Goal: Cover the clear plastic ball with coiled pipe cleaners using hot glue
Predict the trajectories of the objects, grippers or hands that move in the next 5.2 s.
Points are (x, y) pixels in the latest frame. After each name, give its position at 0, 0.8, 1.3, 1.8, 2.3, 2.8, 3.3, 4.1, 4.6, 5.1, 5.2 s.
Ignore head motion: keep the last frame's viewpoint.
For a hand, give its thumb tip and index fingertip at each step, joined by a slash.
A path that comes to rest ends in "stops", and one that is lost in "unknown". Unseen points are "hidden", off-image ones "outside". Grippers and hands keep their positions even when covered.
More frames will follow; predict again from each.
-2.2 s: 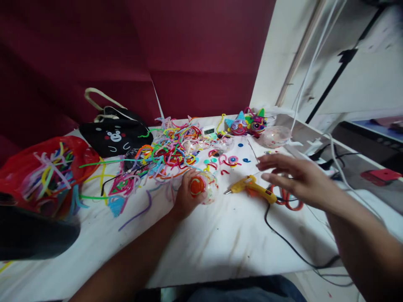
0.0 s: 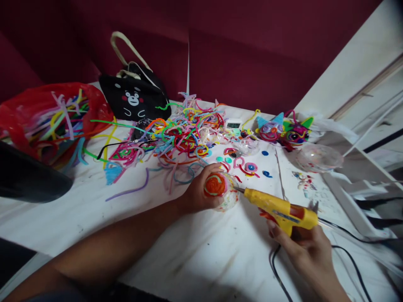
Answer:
yellow hot glue gun: (281, 211) (276, 215) (276, 217) (275, 218) (274, 219) (274, 220) (276, 219) (276, 219) (275, 220) stops
right hand: (269, 221)/(276, 213) (268, 227)/(275, 214) (267, 230)/(273, 215) (268, 231)/(274, 217) (268, 231)/(270, 219) (268, 233)/(269, 222) (269, 230)/(276, 216) (270, 229)/(277, 216) (270, 233)/(273, 221) stops

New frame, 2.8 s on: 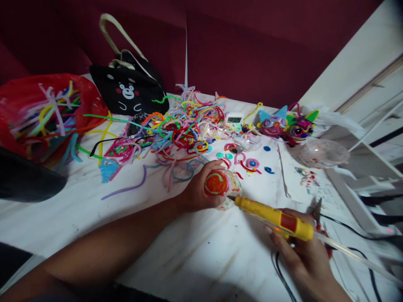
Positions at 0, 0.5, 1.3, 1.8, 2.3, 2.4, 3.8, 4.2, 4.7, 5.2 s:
yellow hot glue gun: (276, 218) (278, 217) (279, 217) (278, 218) (276, 220) (277, 220) (280, 217) (283, 213) (268, 220) (255, 220)
right hand: (270, 231)/(271, 220) (272, 228)/(279, 214) (272, 228)/(280, 214) (272, 231)/(275, 219) (271, 231)/(272, 221) (272, 231)/(272, 220) (271, 228)/(279, 215) (271, 225)/(278, 211) (273, 231)/(268, 213) (269, 223)/(269, 209)

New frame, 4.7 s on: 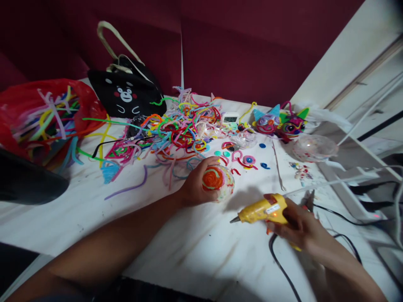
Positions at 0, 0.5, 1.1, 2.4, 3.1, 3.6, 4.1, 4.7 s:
yellow hot glue gun: (264, 211) (253, 216) (243, 232) stops
left hand: (217, 194)/(219, 160) (217, 198)/(223, 164) (219, 201)/(225, 166) (218, 193)/(221, 163) (215, 194)/(219, 162) stops
right hand: (269, 221)/(264, 205) (265, 213)/(265, 200) (230, 193)/(233, 183) (226, 192)/(233, 173) (225, 193)/(233, 176) (224, 194)/(233, 175) (223, 195)/(237, 170) (222, 196)/(238, 166)

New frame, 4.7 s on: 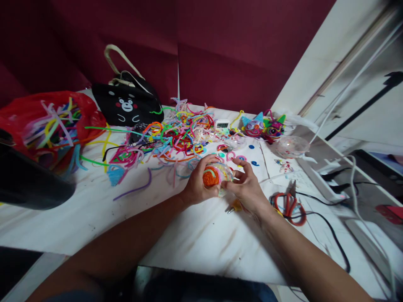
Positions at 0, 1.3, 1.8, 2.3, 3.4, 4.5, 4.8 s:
clear plastic ball with orange pipe cleaner coil: (217, 178) (230, 171) (231, 172) (238, 171) (233, 174) (225, 171) (223, 172)
left hand: (217, 188)/(216, 157) (223, 182)/(220, 158) (221, 181)/(218, 157) (211, 166)/(220, 161) (219, 177)/(223, 164) (229, 186)/(217, 158) (225, 187)/(216, 157)
right hand: (223, 185)/(234, 162) (242, 172)/(247, 154) (245, 176)/(248, 153) (254, 173)/(253, 155) (240, 192)/(253, 150) (231, 186)/(243, 158) (238, 177)/(241, 163)

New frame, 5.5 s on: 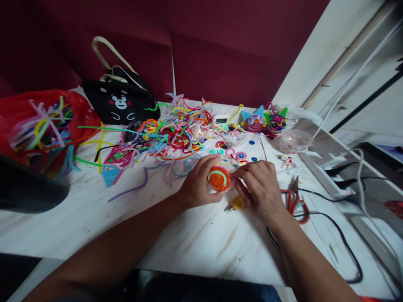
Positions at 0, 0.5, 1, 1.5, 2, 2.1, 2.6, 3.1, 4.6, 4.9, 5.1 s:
clear plastic ball with orange pipe cleaner coil: (222, 176) (224, 177) (221, 170) (219, 171) (218, 170) (218, 168) (216, 167) (216, 166) (218, 171) (222, 175) (221, 173)
left hand: (222, 190)/(223, 158) (221, 190)/(224, 161) (221, 184)/(213, 157) (222, 185)/(215, 157) (221, 181)/(214, 159) (220, 179)/(213, 158) (220, 175)/(211, 157) (218, 174)/(210, 156) (217, 183)/(213, 158) (220, 193)/(217, 161) (218, 189)/(214, 160)
right hand: (235, 179)/(233, 177) (242, 174)/(242, 177) (249, 169)/(243, 169) (239, 174)/(240, 183) (250, 181)/(246, 182) (263, 192)/(259, 190) (291, 244)/(287, 238) (323, 231)/(318, 227) unknown

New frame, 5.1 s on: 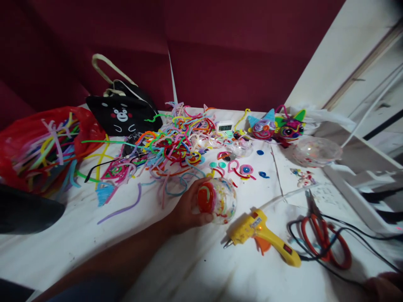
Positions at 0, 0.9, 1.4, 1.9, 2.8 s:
clear plastic ball with orange pipe cleaner coil: (217, 200) (215, 195) (212, 190) (208, 185) (217, 197)
left hand: (212, 222)/(210, 182) (209, 212)/(209, 178) (208, 203)/(206, 175) (205, 195)/(203, 174) (216, 211)/(213, 180)

